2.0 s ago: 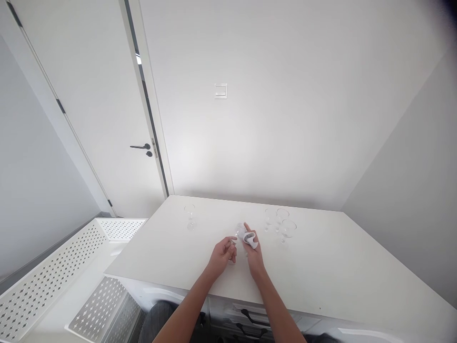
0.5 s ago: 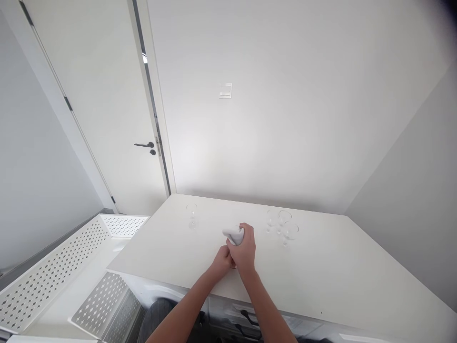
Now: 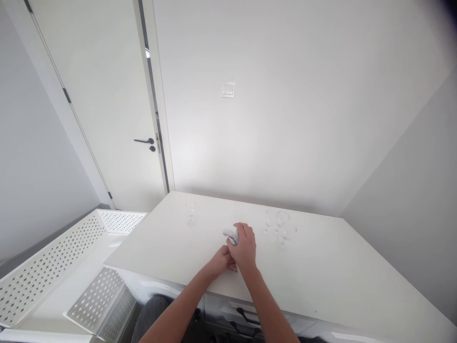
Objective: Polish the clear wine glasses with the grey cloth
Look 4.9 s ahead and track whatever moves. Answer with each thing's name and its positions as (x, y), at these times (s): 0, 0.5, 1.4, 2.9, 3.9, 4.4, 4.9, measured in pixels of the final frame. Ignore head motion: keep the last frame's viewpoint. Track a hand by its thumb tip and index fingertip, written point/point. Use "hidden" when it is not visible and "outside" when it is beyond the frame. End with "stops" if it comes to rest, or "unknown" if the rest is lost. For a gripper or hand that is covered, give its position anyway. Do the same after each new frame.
grey cloth: (231, 234) (241, 233) (235, 223) (231, 246) (233, 247) (226, 243) (228, 246)
clear wine glass: (235, 240) (237, 238) (233, 230) (226, 237) (227, 234) (222, 231) (222, 233)
left hand: (240, 254)/(235, 259) (234, 245)/(232, 256) (231, 235)/(227, 245) (220, 226)/(228, 222) (224, 231)/(228, 222) (223, 229)/(221, 219) (226, 230)/(224, 222)
right hand: (231, 239)/(234, 227) (245, 221)/(237, 223) (230, 229)/(234, 218) (229, 238)/(227, 242) (231, 237)/(228, 242) (231, 235)/(224, 239) (224, 244)/(224, 245)

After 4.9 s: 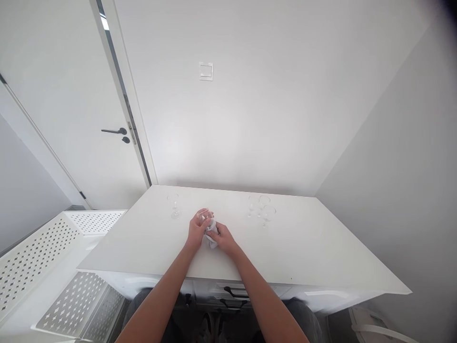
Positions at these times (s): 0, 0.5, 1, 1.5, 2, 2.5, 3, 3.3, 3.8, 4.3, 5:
grey cloth: (211, 233) (214, 231) (216, 225) (214, 231) (222, 221) (228, 219) (228, 222) (228, 225) stops
left hand: (209, 219)/(207, 211) (208, 218)/(209, 210) (209, 220)/(210, 211) (207, 219)/(212, 213) (200, 215)/(199, 207) (211, 221)/(209, 217) (214, 229)/(213, 221) (217, 237)/(215, 223) (216, 236)/(212, 222) (216, 235)/(213, 222) (214, 240)/(213, 224)
right hand: (207, 232)/(208, 233) (212, 227)/(212, 231) (211, 228)/(213, 229) (211, 228)/(212, 232) (229, 216)/(222, 214) (225, 217)/(222, 217) (230, 217)/(224, 216) (232, 215)/(224, 220) (229, 219)/(222, 224) (226, 221)/(222, 226) (227, 219)/(226, 228)

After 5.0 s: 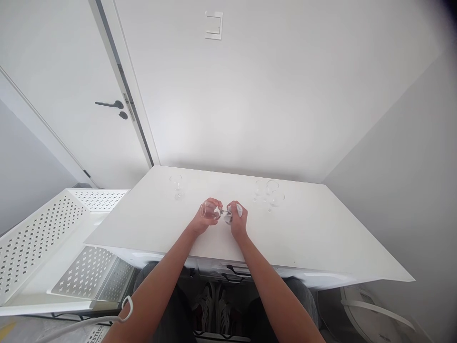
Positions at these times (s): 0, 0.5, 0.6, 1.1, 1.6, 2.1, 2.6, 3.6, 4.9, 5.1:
grey cloth: (233, 212) (232, 215) (229, 214) (224, 212) (222, 218) (216, 223) (216, 223) (253, 220) (239, 225) (238, 226)
clear wine glass: (214, 210) (212, 211) (213, 212) (212, 205) (213, 209) (207, 203) (214, 203) (258, 199) stops
clear wine glass: (176, 186) (176, 186) (176, 186) (176, 186) (176, 186) (176, 186) (176, 186) (176, 186) (199, 190) (206, 192)
left hand: (219, 223)/(217, 207) (216, 223)/(214, 208) (217, 226)/(216, 210) (218, 204)/(216, 199) (213, 203)/(215, 202) (215, 202)/(210, 195) (220, 206)/(215, 195) (207, 199)/(211, 205) (194, 188)/(196, 184) (205, 193)/(205, 185)
right hand: (233, 203)/(230, 211) (230, 205)/(228, 213) (231, 202)/(228, 213) (227, 202)/(219, 201) (219, 208)/(214, 209) (218, 230)/(207, 219) (220, 230)/(211, 219) (257, 229)/(251, 214) (245, 225)/(241, 214) (244, 227)/(242, 209)

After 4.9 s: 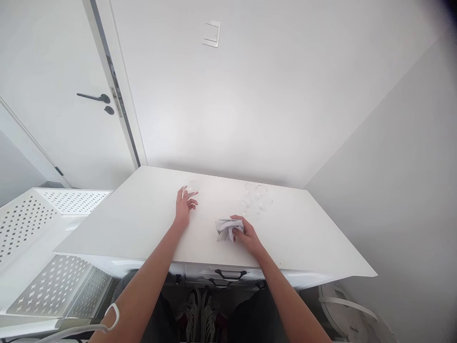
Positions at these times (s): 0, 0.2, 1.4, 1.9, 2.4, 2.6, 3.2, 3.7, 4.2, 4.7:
grey cloth: (228, 229) (228, 229) (214, 200) (209, 201) (208, 203) (208, 204) (217, 202) (209, 203) (211, 203) (219, 204)
clear wine glass: (189, 193) (197, 195) (197, 198) (198, 199) (203, 202) (202, 203) (209, 200) (203, 203) (203, 202) (215, 205)
left hand: (184, 190)/(186, 186) (196, 196)/(196, 189) (196, 196)/(194, 188) (201, 199)/(198, 190) (207, 204)/(205, 195) (205, 201)/(204, 195) (201, 200)/(195, 194) (190, 198)/(186, 206) (187, 200)/(183, 207) (207, 206)/(205, 209)
right hand: (234, 229)/(231, 217) (233, 231)/(232, 213) (221, 197)/(221, 198) (215, 200)/(216, 204) (209, 210)/(210, 193) (209, 208)/(210, 195) (221, 197)/(223, 193) (215, 202)/(212, 194) (217, 200)/(215, 193) (219, 198)/(223, 198)

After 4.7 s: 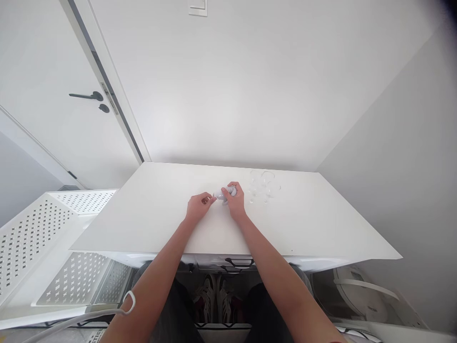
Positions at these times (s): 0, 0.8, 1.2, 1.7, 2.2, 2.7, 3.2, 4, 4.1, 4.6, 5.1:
grey cloth: (224, 194) (233, 184) (221, 187) (220, 192) (214, 187) (219, 195) (221, 188) (219, 196) (222, 198) (224, 193) (211, 190)
clear wine glass: (220, 195) (205, 188) (218, 187) (217, 191) (211, 190) (217, 197) (217, 190) (218, 197) (219, 199) (220, 194) (211, 187)
left hand: (212, 197)/(211, 200) (204, 193)/(203, 197) (208, 194)/(208, 198) (212, 197)/(211, 200) (207, 193)/(207, 203) (215, 205)/(206, 212) (213, 197)/(209, 208) (215, 205)/(207, 212) (215, 206)/(207, 213) (217, 201)/(215, 204) (210, 193)/(213, 189)
right hand: (224, 188)/(228, 187) (231, 188)/(236, 181) (225, 192)/(225, 185) (227, 187)/(220, 186) (222, 190)/(214, 180) (223, 190)/(217, 195) (228, 184)/(218, 186) (224, 191)/(219, 192) (227, 190)/(222, 192) (229, 187)/(218, 186) (220, 189)/(210, 190)

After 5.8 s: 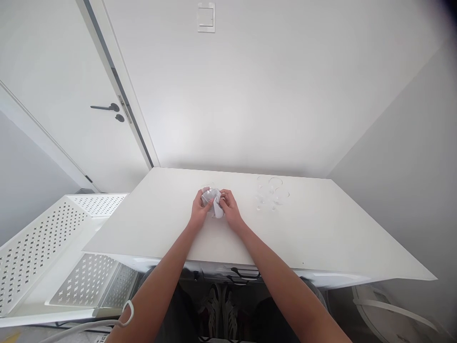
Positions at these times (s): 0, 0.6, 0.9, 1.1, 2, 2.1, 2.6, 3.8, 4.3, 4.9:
grey cloth: (214, 202) (212, 211) (217, 212) (215, 211) (214, 217) (219, 208) (215, 216) stops
left hand: (214, 199)/(211, 189) (213, 198)/(214, 189) (209, 196)/(213, 190) (208, 195)/(208, 188) (207, 194)/(209, 188) (204, 194)/(209, 188) (208, 195)/(215, 191) (204, 193)/(208, 187) stops
right hand: (220, 198)/(220, 194) (214, 206)/(220, 203) (215, 207)/(219, 206) (214, 206)/(223, 206) (215, 205)/(223, 205) (223, 196)/(227, 201) (217, 201)/(215, 206) stops

